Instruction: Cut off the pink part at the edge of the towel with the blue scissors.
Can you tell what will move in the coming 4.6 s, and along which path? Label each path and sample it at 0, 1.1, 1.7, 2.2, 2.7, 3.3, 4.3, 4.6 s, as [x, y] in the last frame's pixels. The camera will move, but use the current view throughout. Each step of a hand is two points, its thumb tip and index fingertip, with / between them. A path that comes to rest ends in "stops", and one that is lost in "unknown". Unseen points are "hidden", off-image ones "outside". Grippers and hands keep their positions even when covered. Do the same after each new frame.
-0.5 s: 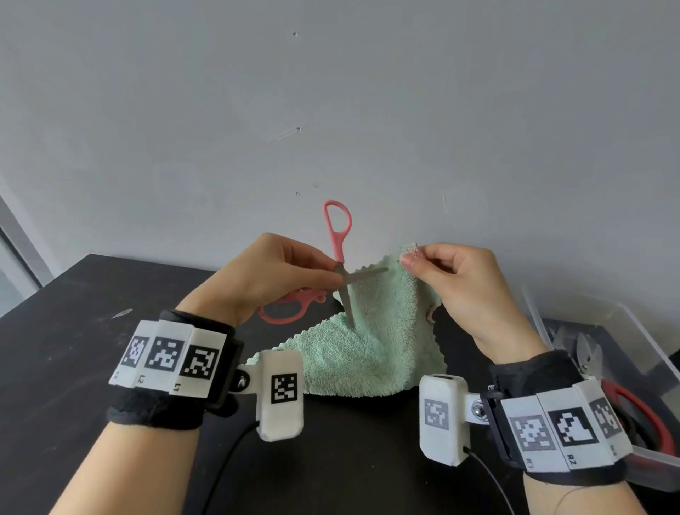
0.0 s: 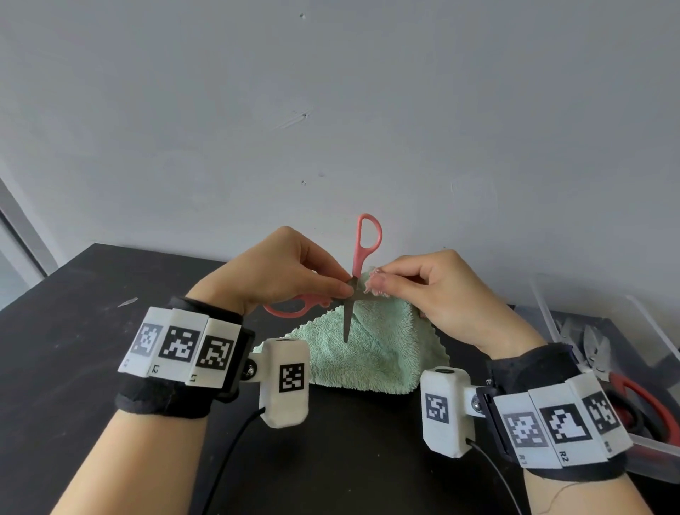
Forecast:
small pink-handled scissors: [354, 287] [341, 284] [328, 252] [334, 231] [348, 231] [340, 263] [330, 291] [340, 301]
green towel with pink edge: [372, 345] [367, 345] [372, 340] [364, 367] [344, 426] stops
left hand: [350, 289]/[353, 286] [335, 282]/[341, 277] [328, 249]/[331, 252] [331, 231]/[333, 233] [343, 238]/[337, 226] [269, 224]/[263, 233] [331, 297]/[350, 310] [345, 309]/[360, 319]
right hand: [369, 280]/[361, 285] [369, 287]/[367, 285] [384, 273]/[385, 258] [386, 280]/[376, 290] [350, 302]/[347, 286] [369, 320]/[367, 315] [340, 307]/[334, 305] [341, 322]/[332, 312]

